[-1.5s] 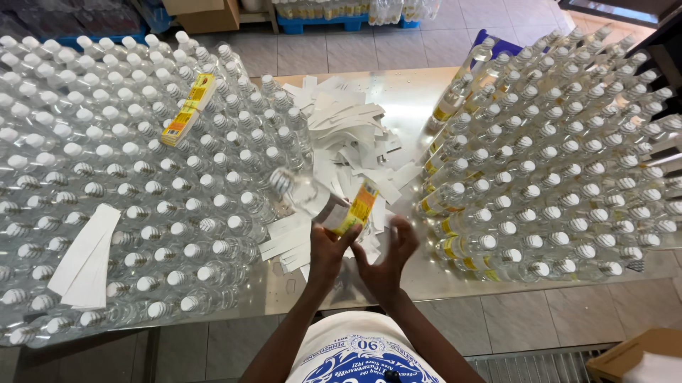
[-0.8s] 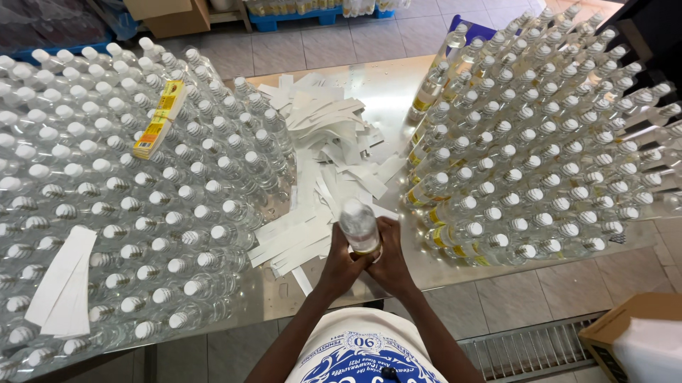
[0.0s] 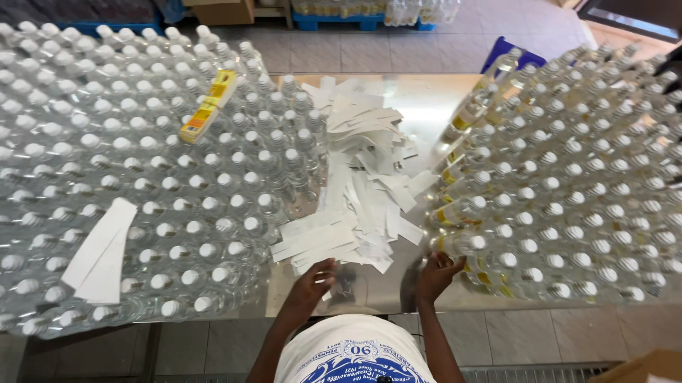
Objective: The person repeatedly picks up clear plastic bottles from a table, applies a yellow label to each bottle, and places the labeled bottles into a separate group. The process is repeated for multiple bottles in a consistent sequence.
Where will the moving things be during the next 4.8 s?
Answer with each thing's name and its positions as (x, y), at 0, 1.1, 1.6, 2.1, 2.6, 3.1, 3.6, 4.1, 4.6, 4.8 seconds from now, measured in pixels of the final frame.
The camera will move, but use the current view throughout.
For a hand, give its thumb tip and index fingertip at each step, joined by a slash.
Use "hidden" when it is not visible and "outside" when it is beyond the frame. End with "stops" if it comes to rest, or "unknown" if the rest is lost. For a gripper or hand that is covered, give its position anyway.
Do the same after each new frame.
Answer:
clear plastic bottle: hidden (341, 188) (361, 205) (364, 211) stops
yellow label: hidden (114, 249) (29, 240) (339, 226) (370, 239) (371, 243) (404, 247) (391, 243) (374, 245) (375, 245)
left hand: (332, 279)/(335, 262) (98, 266)/(69, 262) (55, 268)/(36, 279) (316, 235)/(299, 224) (367, 241)/(362, 231) (366, 241)/(361, 231) (385, 268)/(375, 244) (367, 246)/(356, 233) (367, 247)/(367, 238) (368, 247)/(368, 238)
right hand: (437, 254)/(466, 256) (324, 205)/(348, 189) (351, 222)/(375, 208) (388, 225)/(395, 213) (369, 250)/(373, 228) (370, 253)/(373, 234) (424, 233)/(429, 223) (399, 243)/(423, 225) (374, 255)/(378, 233) (373, 256)/(374, 241)

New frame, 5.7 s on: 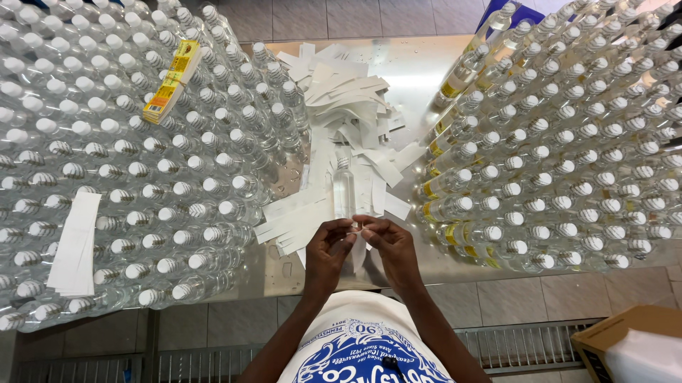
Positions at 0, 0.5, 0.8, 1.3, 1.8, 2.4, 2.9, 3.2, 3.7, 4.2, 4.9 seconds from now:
yellow label: (357, 236) (348, 231) (350, 232) (359, 225) (358, 223) (356, 232) (356, 239) (357, 226) (372, 207) (338, 232) (341, 217)
white label backing strip: hidden hidden hidden hidden hidden hidden hidden (317, 236) (284, 220) (292, 217) (292, 217)
left hand: (356, 236)/(350, 222) (317, 213)/(307, 203) (348, 221)/(339, 206) (344, 235)/(349, 210) (347, 231)/(356, 214) (339, 229)/(358, 228) (343, 228)/(355, 228) (306, 218)/(316, 219) (264, 239)/(268, 239) (292, 249)/(294, 249) (326, 219)/(327, 222)
right hand: (362, 231)/(364, 229) (377, 249)/(381, 236) (364, 227)/(365, 217) (374, 219)/(371, 214) (358, 237)/(356, 226) (355, 238)/(350, 230) (352, 238)/(348, 231) (377, 226)/(373, 218) (396, 210)/(390, 203) (360, 234)/(352, 234) (400, 209)/(396, 193)

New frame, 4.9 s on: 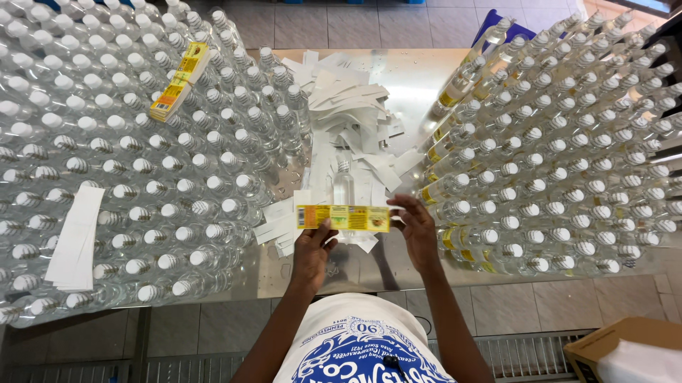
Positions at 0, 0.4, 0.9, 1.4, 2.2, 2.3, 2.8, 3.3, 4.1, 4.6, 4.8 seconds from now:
clear plastic bottle: (344, 195) (344, 195) (344, 195) (344, 195) (344, 195) (344, 195) (344, 195) (344, 195) (345, 186) (333, 174) (330, 179)
yellow label: (343, 218) (357, 238) (359, 206) (347, 217) (342, 216) (342, 216) (342, 217) (344, 217) (352, 209) (359, 202) (355, 200)
left hand: (329, 219)/(330, 223) (356, 230)/(353, 224) (343, 248)/(338, 231) (339, 221)/(334, 226) (335, 221)/(331, 224) (337, 222)/(331, 226) (337, 220)/(332, 225) (335, 222)/(330, 224) (338, 221)/(325, 215) (362, 219)/(340, 193) (360, 214)/(345, 192)
right hand: (401, 211)/(397, 196) (363, 233)/(364, 222) (374, 211)/(378, 208) (358, 219)/(362, 220) (351, 218)/(357, 219) (352, 217)/(357, 219) (352, 217)/(358, 218) (352, 219)/(356, 221) (350, 220)/(367, 211) (352, 228)/(385, 192) (348, 228)/(402, 193)

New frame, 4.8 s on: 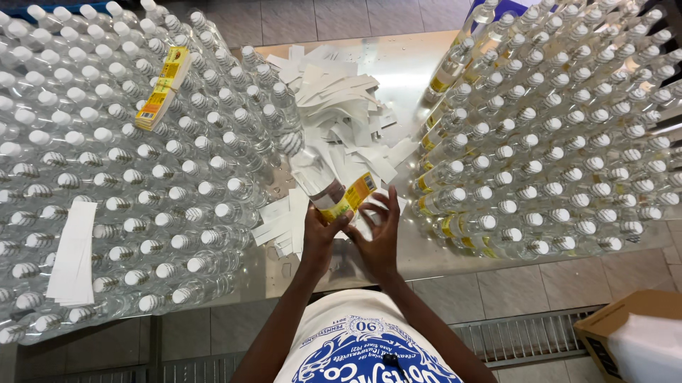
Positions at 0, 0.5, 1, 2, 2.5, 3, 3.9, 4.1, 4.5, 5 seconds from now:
clear plastic bottle: (317, 181) (345, 211) (403, 242) (440, 225) stops
clear plastic bottle: (244, 193) (244, 193) (244, 193) (244, 193) (249, 191) (280, 178) (334, 194) (333, 198) (334, 189) (334, 189)
yellow label: (347, 199) (355, 231) (389, 251) (424, 228) stops
yellow label: hidden hidden hidden hidden (67, 252) (88, 247) (58, 246) (55, 244) (321, 210) (358, 220)
left hand: (353, 212)/(337, 190) (364, 242)/(345, 210) (387, 258)/(385, 225) (278, 308)/(293, 316) (63, 307)/(56, 293) (90, 270)/(64, 264) (49, 274)/(36, 274) (61, 272)/(36, 272) (312, 218)/(297, 198) (349, 214)/(348, 209)
right hand: (343, 227)/(395, 188) (341, 242)/(357, 201) (385, 259)/(409, 238) (341, 230)/(342, 217) (250, 205)/(249, 172) (271, 196)/(290, 168) (322, 194)/(351, 179) (332, 195)/(351, 174) (314, 237)/(313, 217) (350, 237)/(363, 202)

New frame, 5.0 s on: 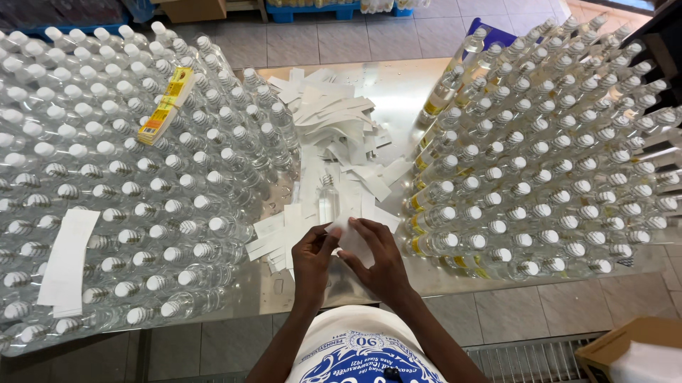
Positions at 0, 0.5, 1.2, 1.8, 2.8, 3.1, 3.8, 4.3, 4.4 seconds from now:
yellow label: (347, 236) (348, 240) (350, 241) (326, 249) (339, 226) (338, 229) (360, 214) (321, 243) (318, 242)
white label backing strip: hidden hidden hidden hidden hidden hidden (282, 238) (269, 247) (269, 247)
left hand: (338, 231)/(338, 225) (337, 231)/(339, 227) (343, 238)/(346, 233) (311, 225)/(299, 205) (339, 245)/(339, 216) (321, 236)/(341, 223) (250, 252)/(250, 248) (311, 235)/(322, 238) (314, 238)/(315, 237)
right hand: (338, 253)/(351, 219) (340, 247)/(346, 223) (356, 232)/(358, 231) (375, 222)/(373, 220) (340, 238)/(337, 232) (338, 244)/(335, 236) (388, 215)/(383, 211) (343, 261)/(332, 260) (347, 265)/(338, 264)

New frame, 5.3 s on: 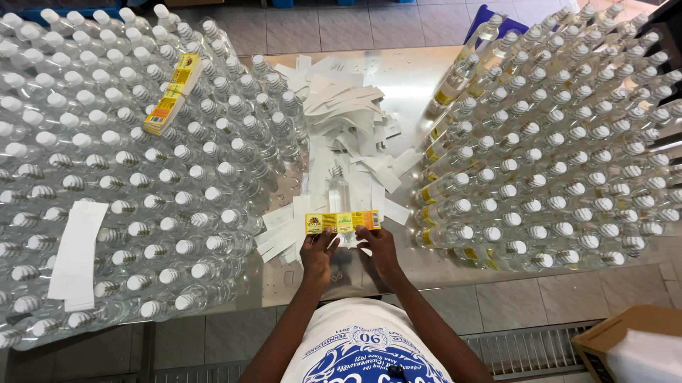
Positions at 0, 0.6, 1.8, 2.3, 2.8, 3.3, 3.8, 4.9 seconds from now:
clear plastic bottle: (339, 200) (339, 200) (339, 200) (339, 200) (341, 178) (335, 196) (326, 216) (461, 266)
yellow label: (342, 221) (344, 221) (341, 224) (337, 223) (344, 208) (358, 220) (351, 222) (443, 264)
left hand: (330, 227)/(324, 228) (331, 225)/(324, 227) (330, 227)/(320, 227) (330, 226)/(313, 226) (329, 215)/(299, 202) (362, 237)/(334, 203) (367, 239)/(352, 210) (367, 264)/(367, 242)
right hand: (356, 225)/(357, 229) (353, 223)/(358, 227) (348, 227)/(354, 232) (333, 228)/(353, 223) (345, 223)/(359, 198) (352, 245)/(375, 198) (347, 248)/(362, 218) (438, 269)/(469, 266)

